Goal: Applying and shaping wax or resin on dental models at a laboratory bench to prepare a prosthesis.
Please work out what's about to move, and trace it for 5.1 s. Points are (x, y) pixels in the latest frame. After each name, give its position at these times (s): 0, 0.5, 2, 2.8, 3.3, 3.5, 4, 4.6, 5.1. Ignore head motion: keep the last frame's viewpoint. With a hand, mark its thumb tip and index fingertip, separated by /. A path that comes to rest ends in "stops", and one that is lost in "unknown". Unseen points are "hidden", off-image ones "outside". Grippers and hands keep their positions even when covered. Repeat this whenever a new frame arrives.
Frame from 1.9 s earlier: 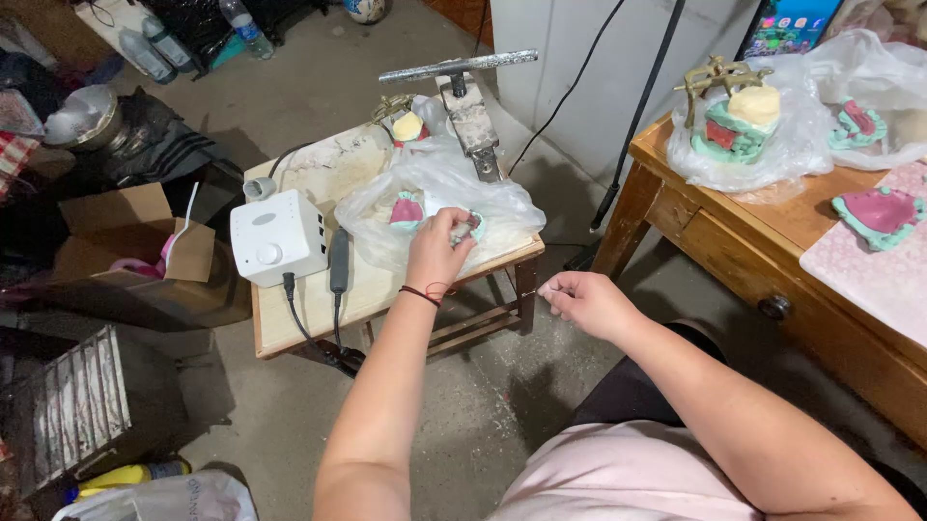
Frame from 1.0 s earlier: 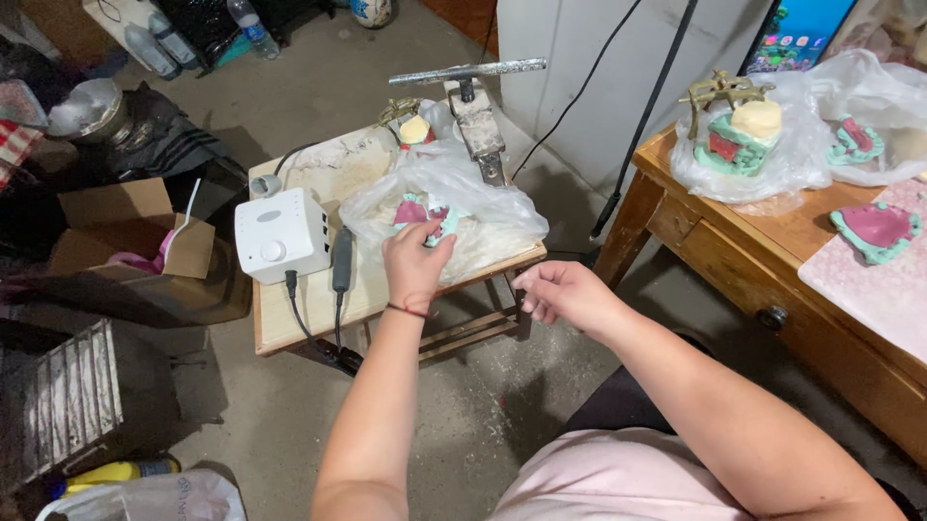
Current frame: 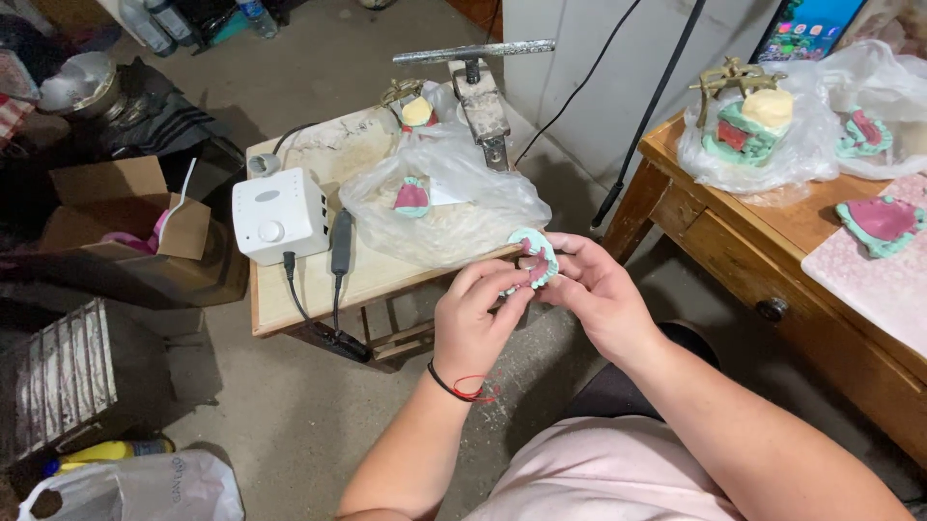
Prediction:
horseshoe-shaped green dental model with pink wax: (535, 260) (537, 272) (446, 217) (446, 217) (446, 217) (446, 217) (446, 217) (446, 217) hidden
green upper dental model with pink wax palate: (881, 223) (881, 223) (881, 223) (881, 223) (881, 223) (881, 223) (859, 241) outside outside
left hand: (529, 288)/(525, 274) (530, 295)/(532, 279) (547, 250)/(550, 235) outside/(825, 470) (686, 321)/(702, 313) (763, 289)/(826, 295) (881, 291)/outside outside outside
right hand: (546, 277)/(539, 234) (552, 289)/(545, 243) (568, 289)/(571, 291) (556, 304)/(565, 306) (741, 449)/(696, 360) (806, 377)/(835, 329) outside outside outside

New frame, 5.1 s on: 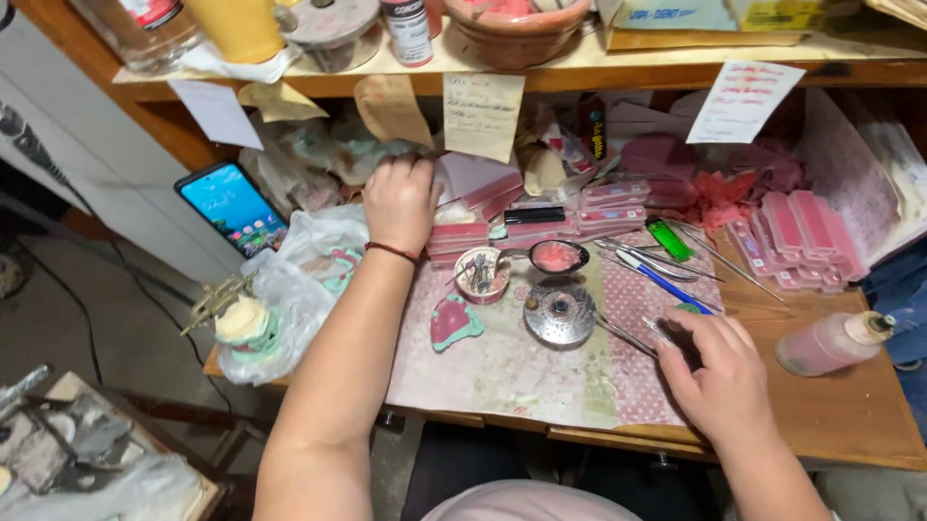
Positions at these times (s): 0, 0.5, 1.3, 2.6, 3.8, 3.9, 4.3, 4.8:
pink wax sheet: hidden hidden (460, 171) (460, 171) (466, 172) (465, 172) (461, 173) (412, 273)
white separator paper: (466, 175) (479, 180) (622, 208) hidden hidden hidden hidden hidden
left hand: (438, 184)/(428, 169) (440, 181)/(432, 182) (487, 249)/(493, 251) (430, 186)/(427, 177) (443, 189)/(424, 171) (440, 190)/(430, 173) (428, 173)/(421, 161) (368, 344)/(395, 340)
right hand: (663, 342)/(671, 315) (662, 340)/(668, 313) (686, 207)/(670, 209) (664, 107)/(667, 73) (658, 248)/(654, 227) (660, 248)/(658, 227) (660, 249)/(661, 227) (525, 410)/(526, 358)

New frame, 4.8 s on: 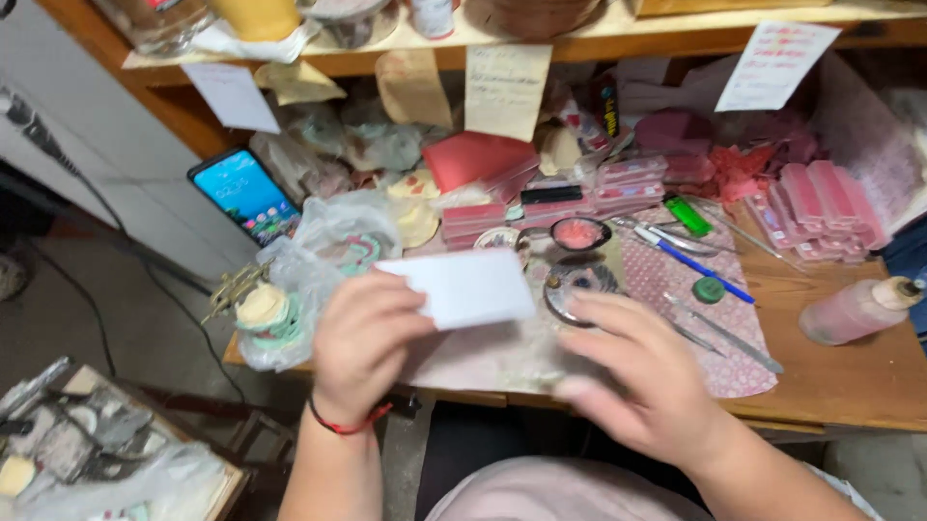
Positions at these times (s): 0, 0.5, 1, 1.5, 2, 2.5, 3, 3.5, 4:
pink wax sheet: (449, 256) (403, 314) (377, 318) (385, 341) (412, 344) (360, 322) (368, 313) stops
white separator paper: (461, 288) (453, 343) (421, 356) (424, 360) (429, 377) (683, 104) hidden hidden hidden
left hand: (407, 329)/(430, 325) (458, 371)/(439, 309) (395, 357)/(432, 299) (417, 370)/(414, 303) (388, 391)/(420, 300) (315, 350)/(338, 280) (335, 340)/(353, 275) stops
right hand: (564, 389)/(564, 338) (447, 405)/(465, 331) (452, 379)/(461, 350) (450, 378)/(466, 346) (469, 377)/(488, 371) (718, 109)/(743, 101) (718, 46)/(715, 50) (703, 130)/(703, 136) (714, 154)/(715, 162)

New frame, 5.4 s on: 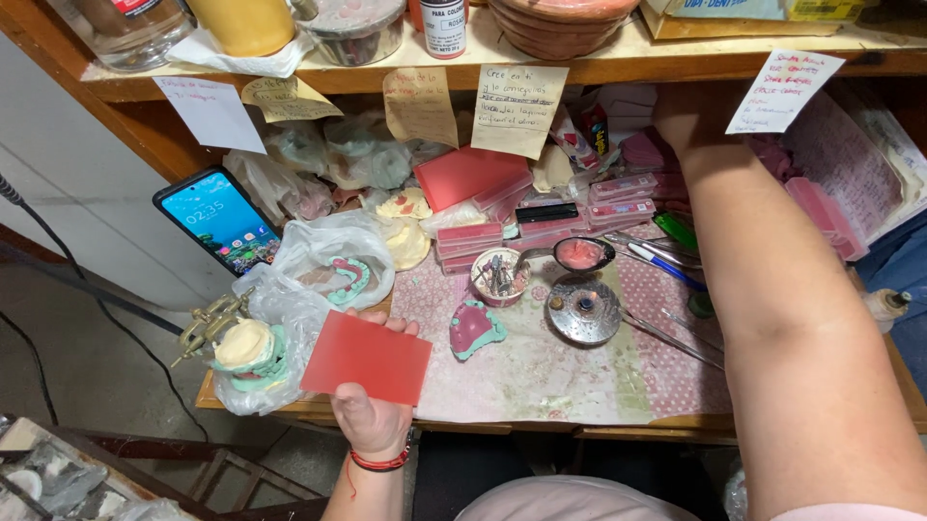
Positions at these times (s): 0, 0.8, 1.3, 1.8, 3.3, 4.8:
green upper dental model with pink wax palate: (475, 329) (475, 329) (482, 333) (445, 315) (433, 320) (436, 316)
pink wax sheet: (366, 359) (456, 412) (610, 340) (580, 351) (571, 366) (624, 328)
left hand: (343, 397)/(352, 316) (449, 427)/(465, 398) (502, 368)/(472, 296) (463, 336)/(427, 299) (435, 334)/(423, 316) (443, 329)/(429, 319)
right hand: (681, 84)/(692, 99) (585, 406)/(567, 361) (623, 367)/(622, 362) (590, 373)/(599, 389) (590, 391)/(600, 409) (634, 352)/(638, 366)

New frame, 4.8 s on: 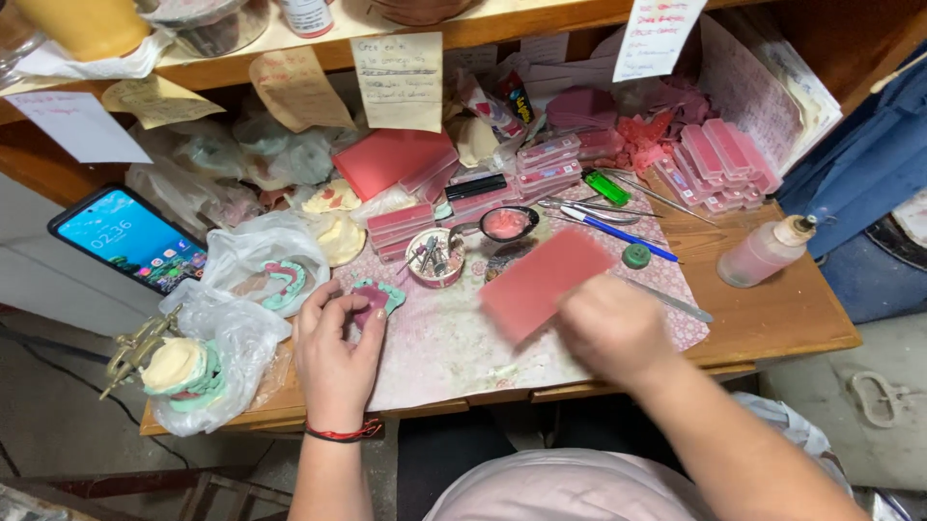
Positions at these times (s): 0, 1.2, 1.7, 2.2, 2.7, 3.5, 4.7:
pink wax sheet: (546, 284) (500, 330) (520, 311) (473, 371) (487, 382) (493, 388) (530, 386)
left hand: (378, 312)/(364, 304) (376, 314)/(362, 308) (368, 315)/(358, 307) (459, 379)/(469, 351) (481, 382)/(478, 355) (482, 385)/(481, 372) (458, 381)/(451, 376)
right hand: (557, 305)/(565, 318) (516, 357)/(535, 370) (535, 338)/(547, 345) (520, 372)/(535, 305) (500, 359)/(495, 348) (506, 372)/(499, 355) (580, 434)/(568, 394)

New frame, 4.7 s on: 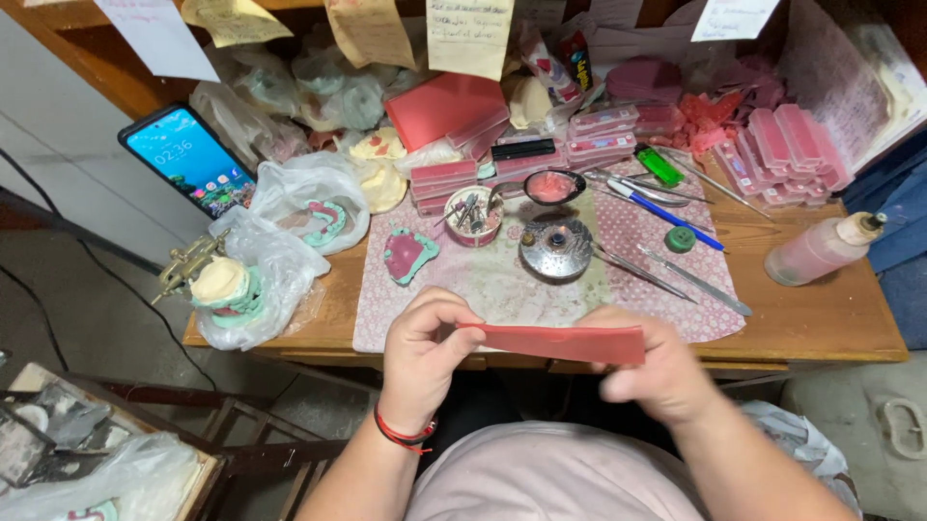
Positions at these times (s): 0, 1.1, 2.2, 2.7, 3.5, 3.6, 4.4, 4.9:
pink wax sheet: (558, 343) (579, 245) (530, 292) (546, 283) (501, 334) stops
left hand: (488, 327)/(481, 322) (452, 300)/(444, 280) (446, 298)/(442, 279) (438, 299)/(437, 280) (484, 331)/(485, 309) (484, 330)/(485, 309) (483, 324)/(476, 328) (480, 338)/(472, 320)
right hand: (602, 395)/(594, 358) (592, 261)/(607, 273) (543, 319)/(556, 320) (571, 299)/(583, 298) (518, 311)/(515, 304) (521, 315)/(517, 306) (520, 322)/(535, 331) (539, 334)/(540, 318)

